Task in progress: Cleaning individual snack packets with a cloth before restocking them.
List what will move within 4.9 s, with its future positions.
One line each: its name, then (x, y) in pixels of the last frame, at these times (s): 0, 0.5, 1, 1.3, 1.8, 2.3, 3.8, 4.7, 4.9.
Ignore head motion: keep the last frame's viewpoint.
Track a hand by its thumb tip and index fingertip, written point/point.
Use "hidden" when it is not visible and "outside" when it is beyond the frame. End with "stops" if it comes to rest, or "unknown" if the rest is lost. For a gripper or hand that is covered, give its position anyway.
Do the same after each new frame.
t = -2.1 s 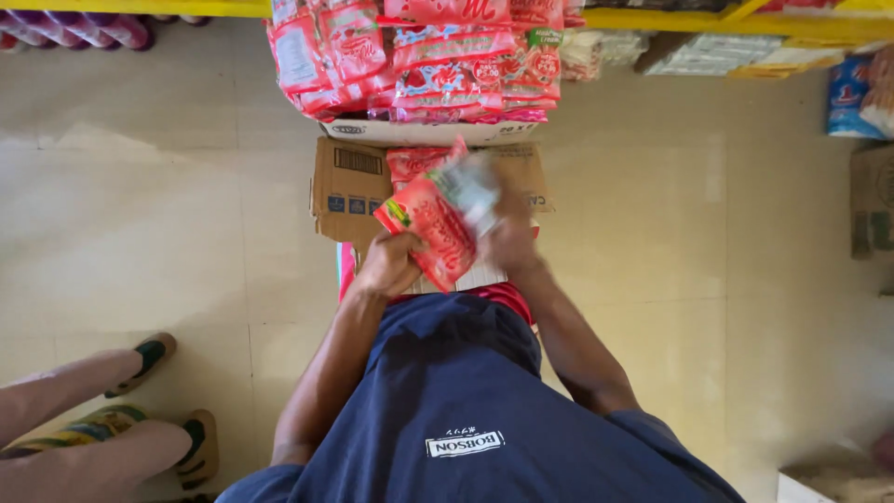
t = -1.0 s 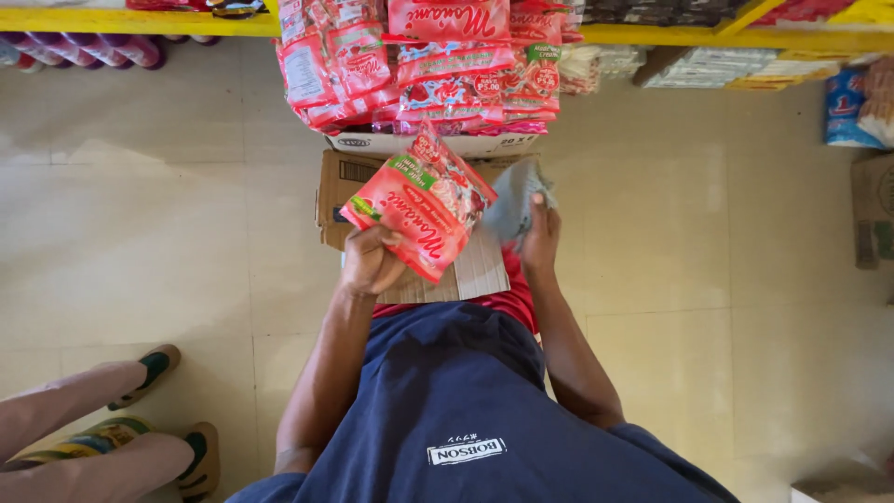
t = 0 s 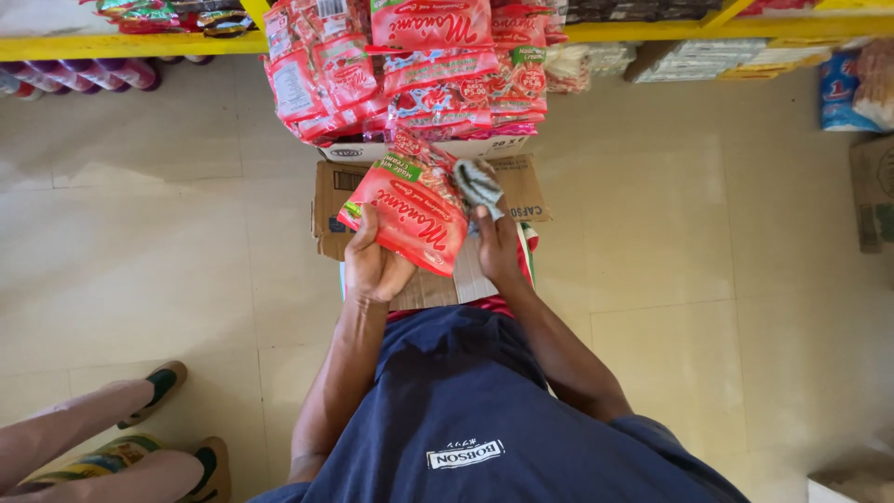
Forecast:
red Monami candy packet: (412, 201) (415, 192) (421, 214) (425, 193) (424, 219) (421, 192) (414, 213) (412, 214) (423, 205)
grey-green cleaning cloth: (478, 189) (437, 247) (473, 188) (444, 223) (476, 181) (442, 223) (489, 223) (480, 227) (483, 234)
left hand: (364, 208)/(401, 188) (356, 201)/(392, 182) (372, 211)/(412, 194) (381, 213)/(430, 197) (373, 213)/(423, 195) (374, 204)/(436, 187) (347, 203)/(402, 183) (352, 206)/(410, 187) (370, 224)/(417, 192)
right hand: (475, 205)/(469, 192) (455, 286)/(421, 247) (472, 209)/(462, 183) (427, 264)/(404, 227) (479, 198)/(474, 221) (436, 254)/(428, 210) (494, 213)/(495, 232) (476, 210)/(483, 231) (502, 205)/(482, 207)

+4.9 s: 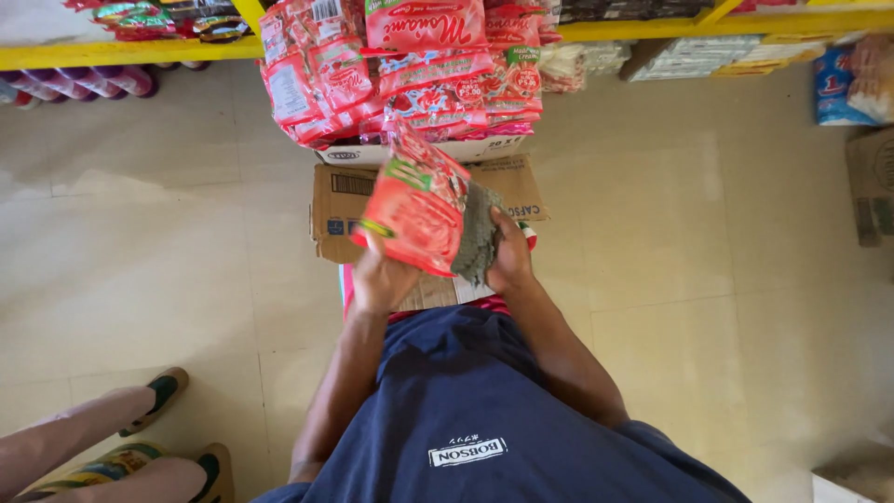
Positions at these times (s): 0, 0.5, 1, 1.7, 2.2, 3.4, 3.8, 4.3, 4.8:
red Monami candy packet: (416, 204) (432, 238) (425, 245) (400, 224) (416, 197) (453, 221) (445, 232) (417, 191) (411, 183)
grey-green cleaning cloth: (478, 232) (492, 182) (429, 211) (485, 238) (429, 248) (514, 173) (508, 194) (437, 227) (435, 216)
left hand: (362, 224)/(409, 191) (415, 250)/(412, 223) (428, 259)/(425, 224) (380, 237)/(381, 207) (367, 208)/(412, 199) (362, 284)/(419, 212) (424, 258)/(431, 235) (398, 237)/(401, 216) (388, 228)/(394, 208)
right hand: (496, 202)/(476, 205) (483, 204)/(485, 204) (432, 246)/(414, 201) (493, 207)/(491, 221) (422, 295)/(394, 260) (533, 170)/(510, 169) (513, 209)/(517, 180) (427, 270)/(413, 225) (426, 253)/(419, 206)

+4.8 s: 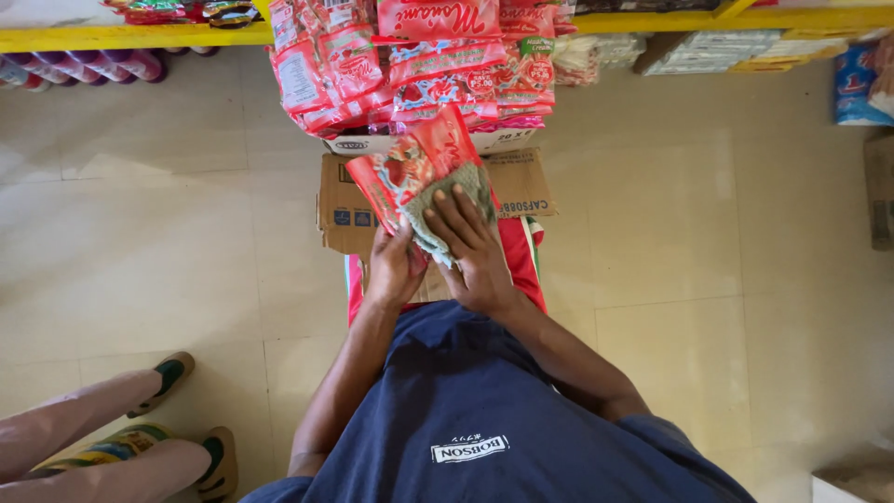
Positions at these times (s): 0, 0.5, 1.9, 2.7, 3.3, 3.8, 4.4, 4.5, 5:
red Monami candy packet: (423, 177) (428, 200) (430, 206) (451, 188) (437, 234) (421, 248) (445, 234) (428, 250) (425, 248)
grey-green cleaning cloth: (447, 212) (460, 179) (503, 168) (471, 204) (495, 183) (436, 213) (430, 236) (437, 214) (440, 214)
left hand: (399, 223)/(405, 203) (415, 231)/(423, 216) (391, 225)/(402, 209) (418, 200)/(440, 192) (394, 198)/(420, 218) (383, 199)/(412, 217) (392, 201)/(422, 214) stops
right hand: (437, 250)/(431, 202) (446, 227)/(436, 178) (493, 186)/(485, 176) (465, 225)/(480, 216) (488, 197)/(497, 178) (441, 263)/(402, 226) (424, 280)/(398, 246) (432, 261)/(406, 224) (438, 266)/(405, 227)

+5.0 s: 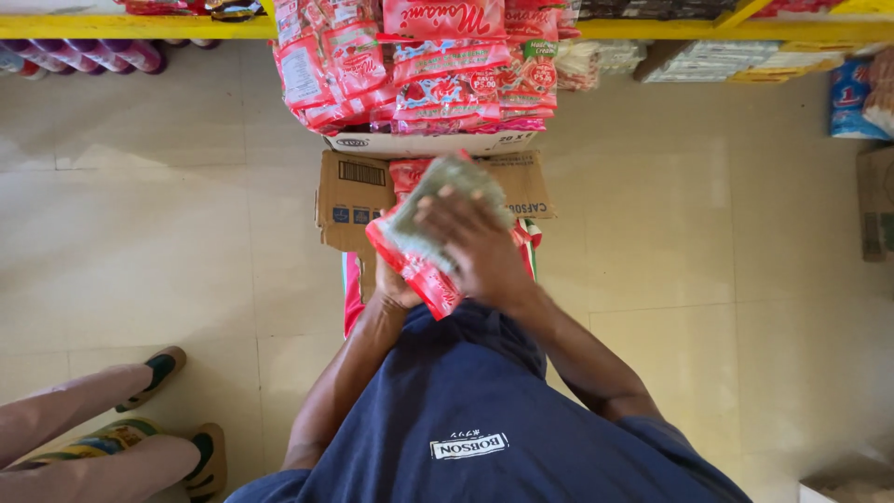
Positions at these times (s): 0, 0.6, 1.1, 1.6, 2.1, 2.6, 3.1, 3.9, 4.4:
red Monami candy packet: (430, 245) (410, 217) (407, 194) (438, 225) (412, 206) (446, 232) (415, 232) (473, 218) (482, 224)
grey-green cleaning cloth: (446, 211) (468, 212) (442, 245) (430, 215) (439, 250) (429, 215) (465, 217) (516, 196) (542, 185)
left hand: (402, 199)/(430, 207) (398, 194)/(426, 196) (397, 180)/(425, 176) (416, 193)/(439, 180) (403, 181)/(427, 164) (428, 205)/(447, 175) (412, 217)/(432, 176) (445, 226)/(400, 172) (435, 215)/(461, 214)
right hand: (442, 263)/(411, 223) (457, 260)/(434, 224) (452, 278)/(429, 243) (420, 261)/(397, 226) (440, 287)/(410, 256) (418, 259)/(391, 225) (467, 247)/(460, 209) (518, 185)/(503, 186) (548, 184)/(548, 192)

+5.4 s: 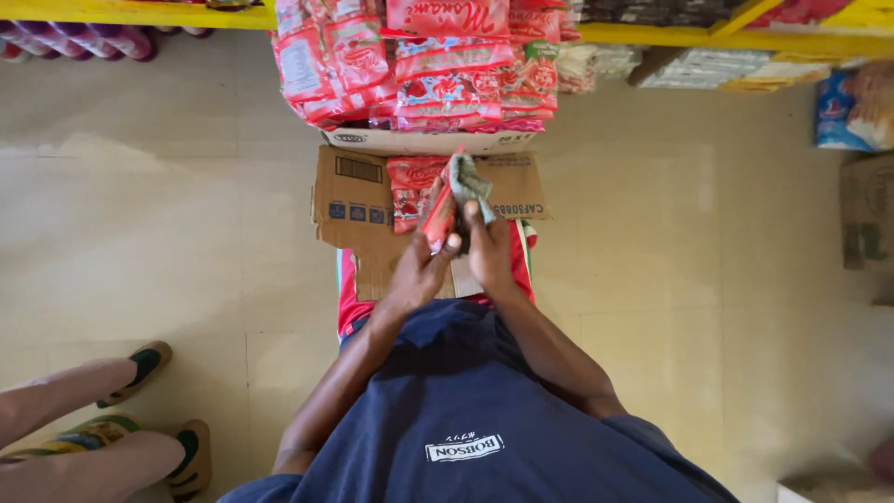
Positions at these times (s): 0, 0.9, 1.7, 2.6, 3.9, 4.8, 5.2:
red Monami candy packet: (443, 210) (415, 211) (403, 200) (400, 204) (409, 190) (407, 190) (415, 215)
grey-green cleaning cloth: (469, 186) (450, 197) (437, 220) (442, 208) (423, 228) (436, 215) (459, 162)
left hand: (453, 235)/(451, 196) (384, 211)/(413, 206) (355, 204)/(404, 193) (367, 205)/(391, 189) (367, 203)/(402, 192) (356, 200)/(404, 182) (372, 209)/(401, 196)
right hand: (460, 210)/(448, 221) (425, 227)/(440, 187) (418, 246)/(416, 201) (421, 236)/(415, 194) (394, 260)/(389, 214) (403, 242)/(398, 198) (449, 185)/(456, 152)

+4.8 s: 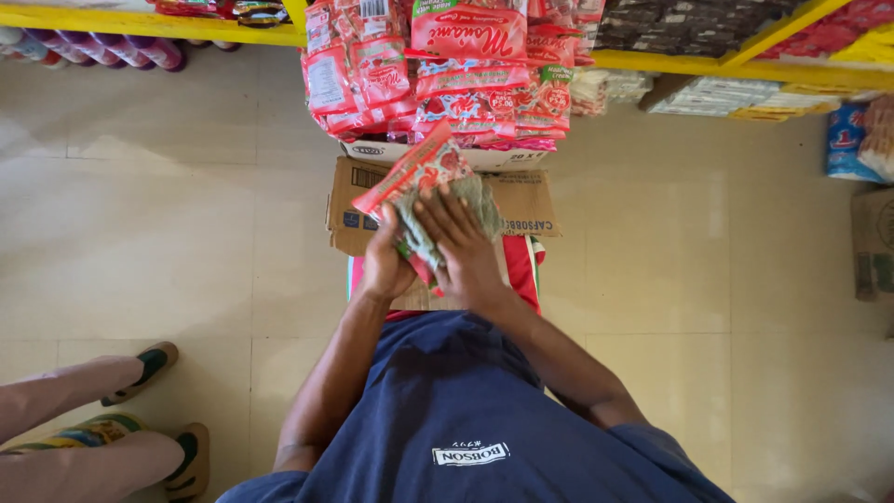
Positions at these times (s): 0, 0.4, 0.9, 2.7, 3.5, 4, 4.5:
red Monami candy packet: (423, 196) (428, 221) (450, 203) outside outside outside hidden
grey-green cleaning cloth: (450, 221) (474, 172) (524, 205) outside outside outside (546, 214)
left hand: (374, 203)/(419, 188) (387, 213)/(415, 201) (400, 192)/(416, 190) outside unknown
right hand: (416, 246)/(414, 202) (464, 193)/(472, 161) (493, 221)/(500, 192) outside outside outside (553, 207)/(552, 197)

